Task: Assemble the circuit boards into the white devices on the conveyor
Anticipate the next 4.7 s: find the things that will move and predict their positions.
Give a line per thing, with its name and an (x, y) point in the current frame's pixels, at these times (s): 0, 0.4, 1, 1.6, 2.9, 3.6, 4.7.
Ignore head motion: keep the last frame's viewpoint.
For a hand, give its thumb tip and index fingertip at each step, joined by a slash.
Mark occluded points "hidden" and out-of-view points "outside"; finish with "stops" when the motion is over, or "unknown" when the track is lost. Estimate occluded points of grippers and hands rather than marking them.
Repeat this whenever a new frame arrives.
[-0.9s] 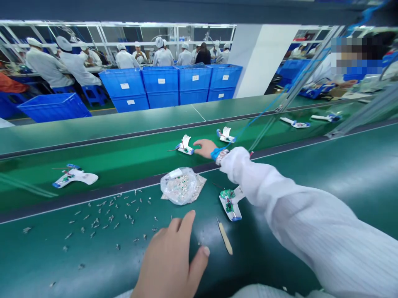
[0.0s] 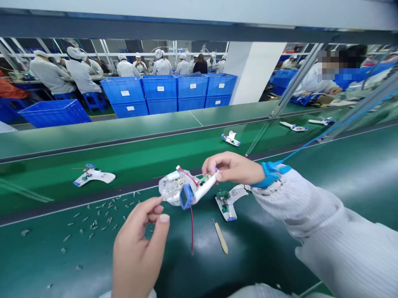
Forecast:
white and blue device shell with circuit board: (199, 190) (193, 214) (179, 215) (174, 214) (185, 238) (182, 235) (177, 233)
left hand: (163, 207)/(161, 201) (179, 213)/(182, 212) (169, 217)/(166, 198) (174, 216)/(161, 200) (176, 242)/(175, 208) (182, 243)/(179, 203) (185, 233)/(171, 209)
right hand: (211, 177)/(214, 175) (220, 213)/(220, 223) (198, 207)/(196, 205) (177, 199)/(185, 214) (191, 224)/(211, 245) (190, 227)/(216, 241) (189, 222)/(194, 243)

